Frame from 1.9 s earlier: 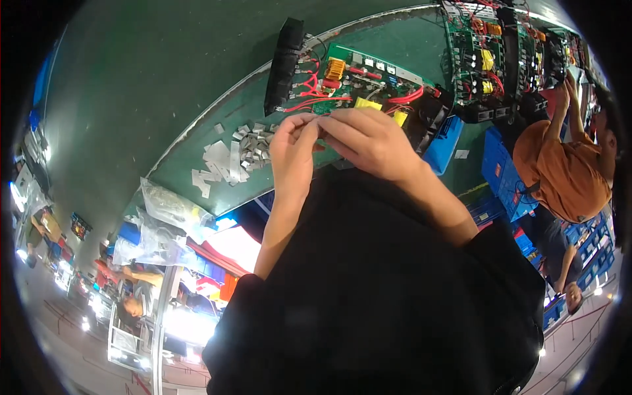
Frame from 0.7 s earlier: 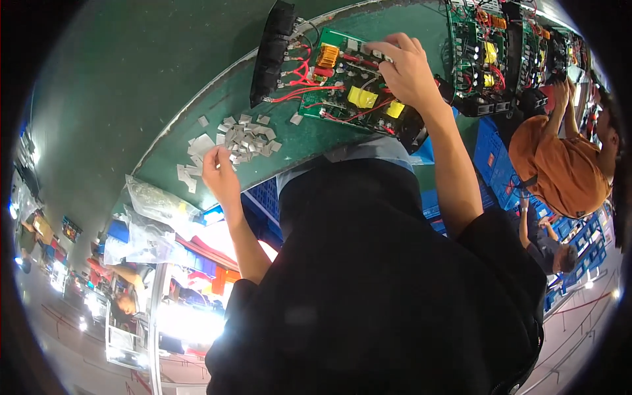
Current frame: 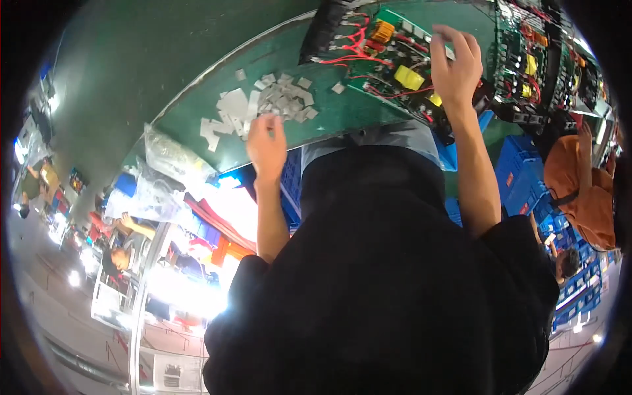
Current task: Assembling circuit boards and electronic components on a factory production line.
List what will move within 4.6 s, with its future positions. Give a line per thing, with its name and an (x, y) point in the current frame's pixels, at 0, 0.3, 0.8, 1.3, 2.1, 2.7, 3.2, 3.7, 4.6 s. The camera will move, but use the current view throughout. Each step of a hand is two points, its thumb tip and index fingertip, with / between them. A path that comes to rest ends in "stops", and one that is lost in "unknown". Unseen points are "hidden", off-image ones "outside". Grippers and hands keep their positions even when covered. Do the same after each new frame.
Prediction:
small gray insulating sleeve: hidden hidden hidden (302, 83) (362, 94) (427, 40) stops
small gray insulating sleeve: hidden hidden hidden hidden hidden hidden (314, 109) (353, 104) (435, 48)
left hand: (280, 118)/(273, 115) (308, 115)/(298, 109) (282, 109)/(277, 107) (300, 92)/(300, 82) (352, 96)/(358, 94) (298, 108)/(305, 108) (310, 109)/(317, 110) (350, 97)/(354, 95) (303, 107)/(305, 105)
right hand: (430, 39)/(429, 30) (319, 118)/(318, 108) (300, 110)/(299, 102) (310, 91)/(306, 78) (380, 103)/(379, 98) (436, 43)/(436, 39) (439, 54)/(430, 44) (385, 105)/(392, 85) (445, 43)/(447, 40)

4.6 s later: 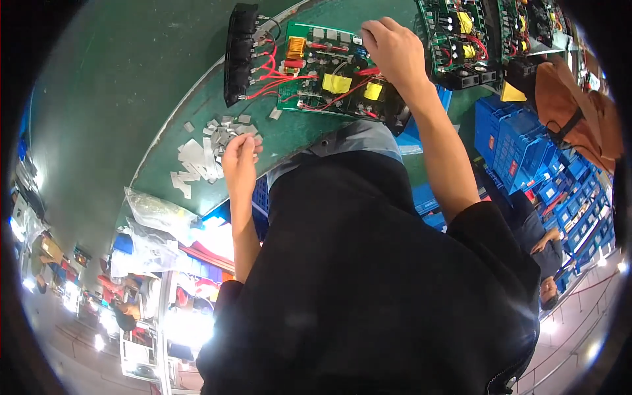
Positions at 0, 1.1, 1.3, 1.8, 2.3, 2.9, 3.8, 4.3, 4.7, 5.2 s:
green circuit board with fans and socket panel: (336, 76) (336, 76) (336, 76) (336, 76) (337, 73) (336, 69) (357, 46) stops
blue metal casing: hidden hidden hidden hidden hidden hidden hidden hidden (423, 120) (450, 154)
left hand: (252, 136)/(255, 133) (249, 135)/(254, 131) (248, 137)/(251, 132) (239, 145)/(239, 140) (286, 112)/(281, 105) (256, 111)/(255, 108) (188, 217)/(179, 219) (217, 225)/(213, 225) (351, 155)/(346, 147) (390, 207)/(394, 188)
right hand: (366, 31)/(368, 27) (376, 49)/(365, 35) (367, 52)/(359, 40) (430, 79)/(445, 74) (412, 89)/(412, 83) (410, 80)/(405, 76) (407, 105)/(406, 107) (421, 86)/(416, 88) (426, 135)/(425, 132) (420, 202)/(417, 188)

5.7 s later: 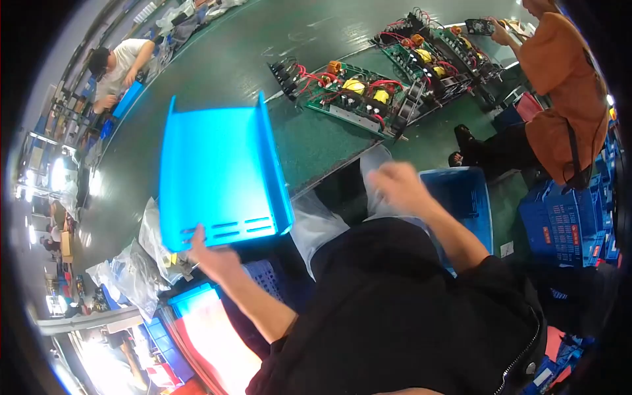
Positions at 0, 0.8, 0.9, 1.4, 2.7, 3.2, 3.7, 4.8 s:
green circuit board with fans and socket panel: (355, 94) (361, 73) (363, 65) (455, 46) (439, 139) (429, 145) (423, 144) (415, 136)
blue metal casing: (222, 176) (239, 209) (242, 208) (307, 137) (344, 121) (344, 121) (344, 121) (308, 134)
left hand: (197, 225)/(197, 218) (188, 247)/(192, 236) (191, 239)/(195, 231) (255, 106)/(259, 110) (340, 82)/(343, 92) (360, 115)/(338, 97) (337, 122)/(331, 101) (253, 116)/(241, 123)
right hand: (377, 173)/(384, 180) (428, 81)/(425, 83) (431, 75)/(428, 79) (510, 79)/(497, 78) (496, 177)/(482, 173) (481, 173)/(476, 178) (478, 169)/(468, 162) (473, 158)/(461, 152)

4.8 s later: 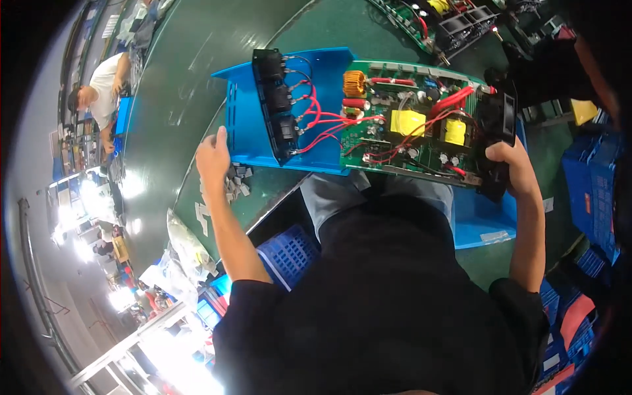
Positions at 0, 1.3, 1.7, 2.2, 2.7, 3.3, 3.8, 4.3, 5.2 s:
green circuit board with fans and socket panel: (408, 121) (388, 158) (300, 146) (290, 134) (270, 142) (281, 122) (191, 49) (203, 9) (168, 8)
blue metal casing: (291, 114) (307, 106) (316, 120) (308, 130) (300, 125) (324, 124) (231, 48) (221, 11) (174, 12)
left hand: (219, 127)/(214, 132) (227, 115)/(230, 124) (208, 111)/(247, 121) (238, 110)/(251, 108) (226, 115)/(225, 112) (222, 221)/(222, 219) (218, 283)/(221, 284) (315, 350)/(316, 353) (245, 305)/(246, 305)
right hand: (495, 152)/(482, 131) (480, 149)/(472, 136) (399, 127)/(403, 127) (387, 112)/(405, 104) (326, 130)/(316, 134) (368, 152)/(357, 151) (291, 56)/(289, 64) (248, 6)/(251, 14) outside

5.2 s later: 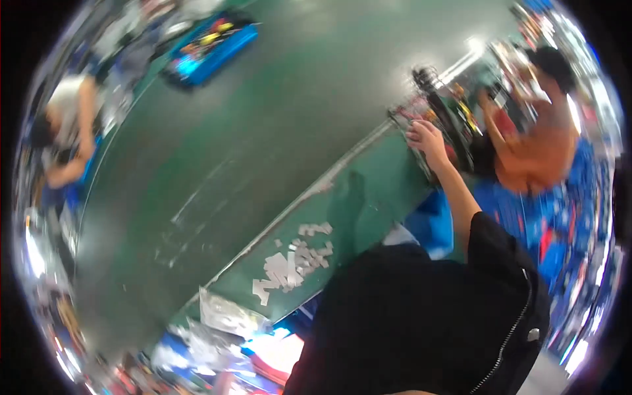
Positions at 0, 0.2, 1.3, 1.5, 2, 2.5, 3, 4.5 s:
green circuit board with fans and socket panel: (434, 133) (434, 133) (460, 144) (459, 148) (436, 179) (432, 187) (421, 185) (417, 172)
left hand: (274, 352)/(271, 353) (254, 344)/(252, 343) (342, 314)/(335, 317) (355, 315)/(349, 318) (343, 243)/(336, 244) (370, 195)/(366, 194) (357, 181)/(354, 179) (364, 189)/(370, 190)
right hand: (417, 124)/(411, 125) (476, 209)/(474, 211) (431, 176)/(429, 180) (432, 183)/(430, 186) (428, 195)/(426, 193) (410, 181)/(411, 170) (428, 167)/(429, 160) (399, 204)/(397, 203)

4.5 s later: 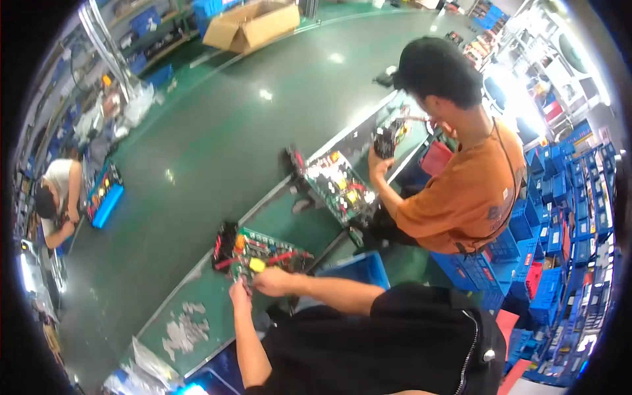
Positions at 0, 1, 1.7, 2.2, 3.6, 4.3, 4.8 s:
small gray insulating sleeve: hidden hidden hidden (262, 253) (259, 254) (249, 267) (255, 266)
left hand: (242, 272)/(248, 274) (248, 281)/(245, 280) (257, 272)/(259, 274) (275, 260)/(255, 251) (254, 262)/(254, 261) (277, 274)/(277, 274) (275, 274)/(273, 275)
right hand: (265, 286)/(265, 285) (254, 275)/(253, 272) (267, 270)/(270, 272) (265, 247)/(266, 254) (263, 254)/(260, 254) (250, 266)/(253, 264) (253, 263)/(258, 260)

